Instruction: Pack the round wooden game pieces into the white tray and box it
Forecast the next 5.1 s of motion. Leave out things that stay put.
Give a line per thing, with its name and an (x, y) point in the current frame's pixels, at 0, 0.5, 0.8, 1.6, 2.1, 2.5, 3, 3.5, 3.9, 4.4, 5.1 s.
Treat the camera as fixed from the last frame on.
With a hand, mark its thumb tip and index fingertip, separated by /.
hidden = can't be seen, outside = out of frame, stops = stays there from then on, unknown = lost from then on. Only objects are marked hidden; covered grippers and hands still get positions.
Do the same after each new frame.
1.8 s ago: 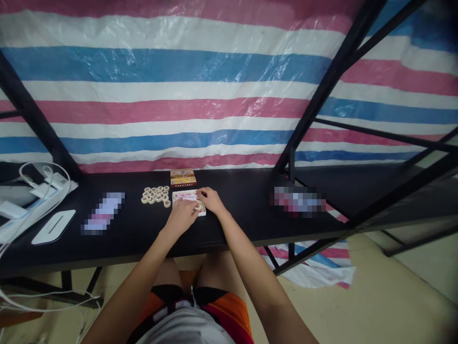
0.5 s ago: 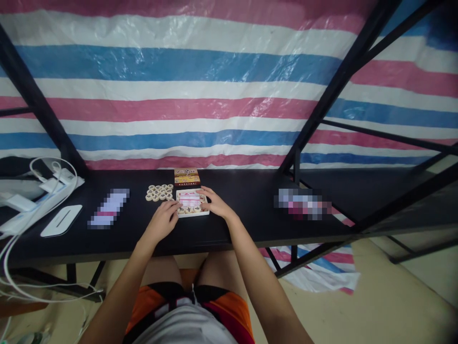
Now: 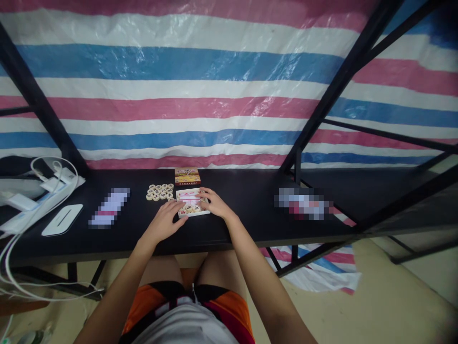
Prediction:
round wooden game piece: (171, 201) (171, 201) (171, 201) (171, 201) (171, 201) (172, 201) (172, 201) (204, 203) stops
round wooden game piece: (150, 192) (150, 192) (150, 192) (150, 192) (150, 192) (150, 192) (150, 192) (150, 192) (150, 195) (150, 198) (177, 203)
left hand: (186, 217)/(187, 204) (193, 219)/(195, 205) (194, 220)/(196, 208) (188, 215)/(191, 205) (154, 201)/(153, 196) (175, 207)/(180, 200) (177, 203)/(179, 199) (207, 207)/(208, 211) (168, 193)/(170, 191) (152, 199)/(151, 195) (181, 204)/(183, 206)
right hand: (198, 203)/(195, 196) (198, 203)/(195, 196) (198, 203)/(195, 197) (198, 200)/(196, 196) (204, 195)/(200, 193) stops

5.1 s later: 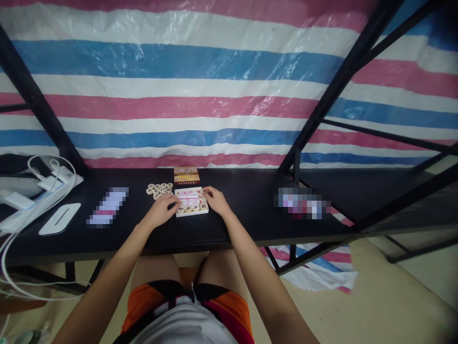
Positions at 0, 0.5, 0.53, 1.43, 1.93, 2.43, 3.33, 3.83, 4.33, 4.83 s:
round wooden game piece: (154, 196) (152, 196) (152, 196) (150, 195) (183, 198) (190, 200) hidden hidden hidden hidden
round wooden game piece: (161, 195) (161, 195) (161, 195) (161, 195) hidden hidden (157, 195) (157, 196) (184, 195) (198, 199)
left hand: (180, 204)/(182, 205) (156, 194)/(159, 192) (153, 194)/(155, 192) (151, 195)/(151, 190) (182, 198)/(185, 193) (189, 201)/(191, 204) (158, 196)/(158, 194) (158, 199)/(158, 197) (185, 198)/(186, 193) (198, 201)/(199, 205)

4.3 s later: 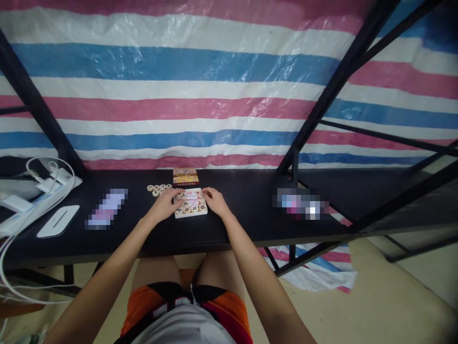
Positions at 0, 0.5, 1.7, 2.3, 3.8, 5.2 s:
round wooden game piece: (182, 196) (196, 200) hidden hidden hidden hidden
left hand: (184, 199)/(185, 194) (197, 202)/(197, 206) (152, 196)/(153, 192) (156, 197)/(156, 194) (166, 193)/(167, 188) (172, 197)/(171, 195)
right hand: (203, 194)/(200, 193) (204, 194)/(201, 193) (196, 200)/(197, 194) (197, 199)/(196, 194) (202, 191)/(202, 190) (205, 195)/(199, 196)

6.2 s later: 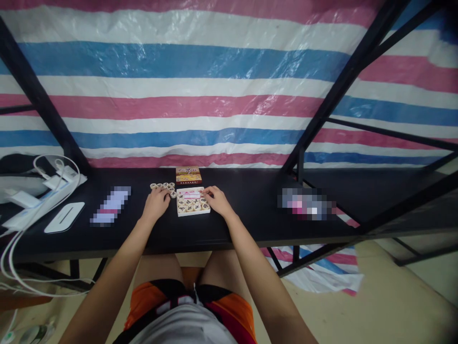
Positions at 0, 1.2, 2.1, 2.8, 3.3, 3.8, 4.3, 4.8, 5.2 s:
round wooden game piece: (153, 186) (153, 186) (153, 186) (152, 187) (192, 192) (192, 194) hidden hidden hidden

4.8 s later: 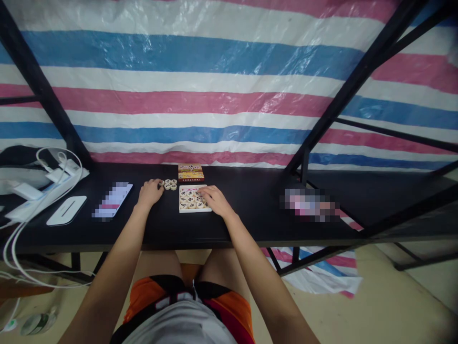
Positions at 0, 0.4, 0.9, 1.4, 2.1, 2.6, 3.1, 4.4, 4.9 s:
round wooden game piece: (161, 183) (160, 184) (191, 191) hidden hidden hidden hidden hidden hidden
round wooden game piece: (167, 186) (167, 186) hidden hidden (168, 187) (168, 187) (168, 186) (183, 189) hidden
left hand: (162, 187)/(162, 183) (162, 188)/(161, 187) (194, 195)/(192, 191) (174, 183)/(175, 181) (170, 191)/(171, 186) (170, 191)/(170, 187) (170, 191)/(169, 189) (183, 189)/(185, 191) (188, 192)/(189, 194)
right hand: (202, 192)/(196, 194) (204, 191)/(198, 197) (199, 192)/(195, 189) (206, 188)/(205, 188) (207, 190)/(206, 191) (206, 191)/(203, 191) (207, 190)/(203, 191) (207, 188)/(203, 192) (203, 190)/(199, 192)

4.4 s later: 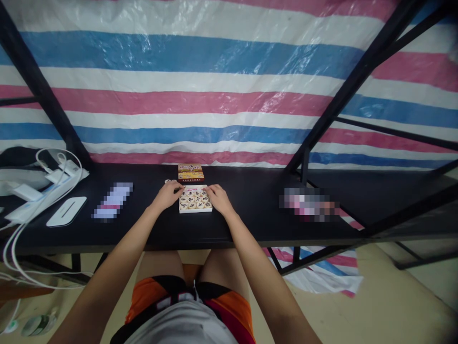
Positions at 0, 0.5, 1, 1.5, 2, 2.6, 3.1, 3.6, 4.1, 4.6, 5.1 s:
round wooden game piece: (167, 182) (167, 182) (167, 182) (167, 182) (167, 183) (187, 185) hidden hidden hidden hidden hidden
round wooden game piece: (175, 187) (175, 187) (175, 187) (175, 187) (175, 187) hidden hidden (175, 188) (176, 188) (189, 187) (190, 188)
left hand: (183, 189)/(185, 191) (189, 192)/(189, 194) (190, 195)/(191, 193) (177, 186)/(180, 184) (168, 188)/(169, 184) (188, 185)/(190, 183) (184, 184)/(185, 185) (173, 188)/(176, 184) (177, 189)/(178, 187) (195, 189)/(192, 189) (177, 182)/(182, 180)
right hand: (208, 188)/(204, 192) (203, 190)/(200, 192) (203, 190)/(199, 195) (207, 187)/(202, 192) (209, 187)/(205, 190) (209, 187)/(204, 190) (208, 188)/(204, 191) (205, 185)/(203, 186) (206, 185)/(204, 182) (196, 189)/(191, 184) (203, 186)/(200, 185)

